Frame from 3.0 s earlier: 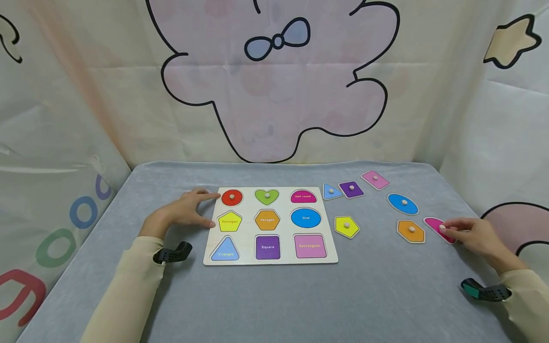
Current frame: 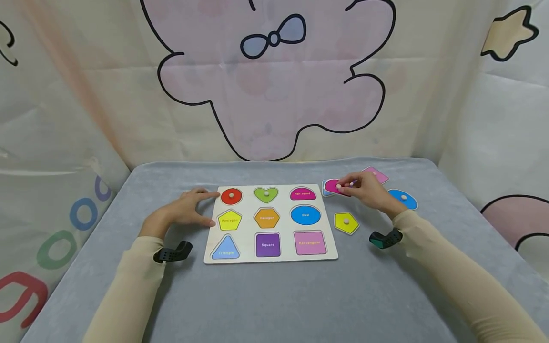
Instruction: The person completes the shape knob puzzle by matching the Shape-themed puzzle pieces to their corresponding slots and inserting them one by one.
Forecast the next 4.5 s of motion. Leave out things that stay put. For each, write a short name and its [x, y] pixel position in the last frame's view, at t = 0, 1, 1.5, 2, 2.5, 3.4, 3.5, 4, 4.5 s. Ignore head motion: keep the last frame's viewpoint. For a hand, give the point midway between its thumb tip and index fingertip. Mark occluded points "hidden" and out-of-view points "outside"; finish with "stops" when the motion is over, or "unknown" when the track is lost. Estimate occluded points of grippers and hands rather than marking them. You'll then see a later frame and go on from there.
magenta half-round puzzle piece: [337, 188] [323, 188] [317, 188] [308, 191] [302, 192] stops
right hand: [343, 188] [329, 188] [322, 188] [313, 191] [306, 193] stops

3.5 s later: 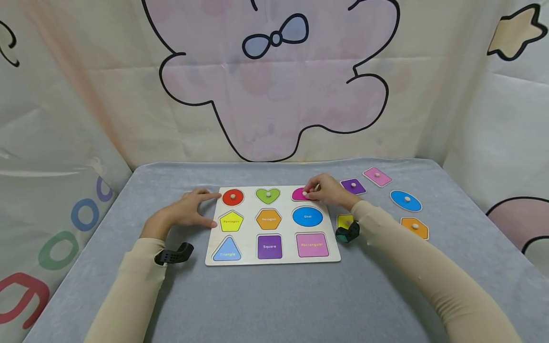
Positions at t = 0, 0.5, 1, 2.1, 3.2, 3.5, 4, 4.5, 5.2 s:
right hand: [308, 195] [308, 195] [308, 195] [323, 193] [350, 214] [350, 219] [352, 224] stops

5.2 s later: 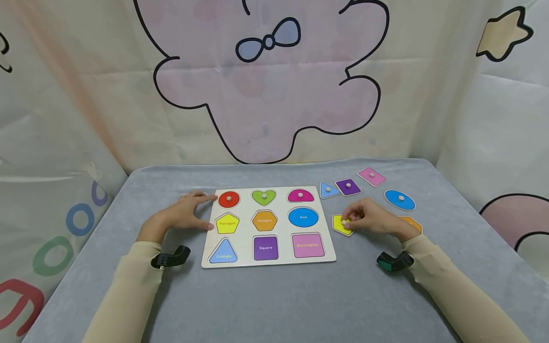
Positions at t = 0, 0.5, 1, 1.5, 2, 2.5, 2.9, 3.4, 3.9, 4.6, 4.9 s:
yellow pentagon puzzle piece: [344, 225] [343, 225] [342, 222] [333, 213] [322, 207] [308, 209] [304, 211] [296, 212] [282, 213] [266, 214] [260, 216]
right hand: [349, 226] [349, 225] [347, 223] [337, 214] [326, 208] [313, 210] [307, 212] [299, 212] [285, 214] [268, 215] [262, 216]

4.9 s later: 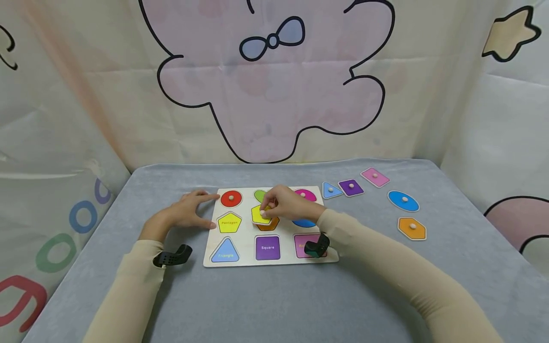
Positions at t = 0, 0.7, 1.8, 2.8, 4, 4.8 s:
yellow pentagon puzzle piece: [262, 215] [252, 216] [233, 222] [228, 223] stops
right hand: [264, 216] [254, 217] [236, 221] [229, 223] stops

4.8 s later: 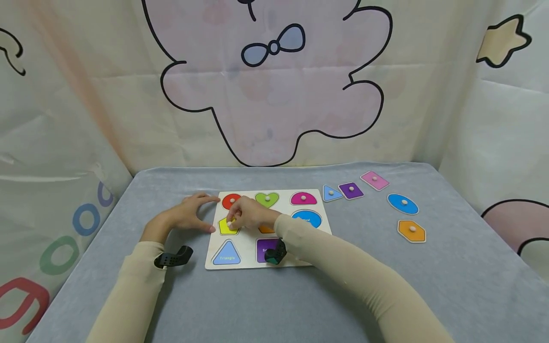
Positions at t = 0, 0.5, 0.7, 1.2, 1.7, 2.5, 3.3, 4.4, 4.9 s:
right hand: [231, 228] [230, 221] [234, 219] [250, 214] [267, 214] [299, 214] [334, 213] [375, 219] [392, 222]

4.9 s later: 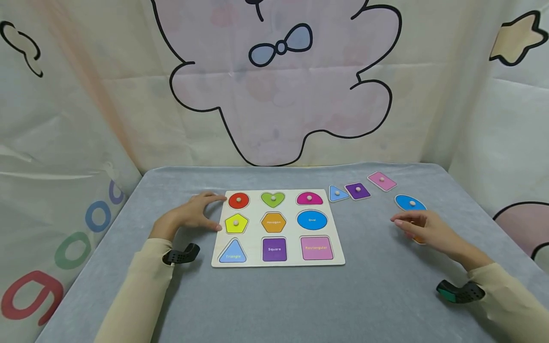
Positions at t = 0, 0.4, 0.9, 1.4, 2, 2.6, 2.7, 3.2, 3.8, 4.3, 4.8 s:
orange hexagon puzzle piece: [419, 235] [419, 235] [419, 235] [419, 233] [418, 232] [404, 228] [401, 227] [387, 223] [373, 221] [360, 218] [347, 217]
right hand: [399, 224] [411, 223] [425, 230] [424, 232] [423, 231] [409, 226] [407, 226] [392, 222] [378, 220] [365, 218] [352, 217]

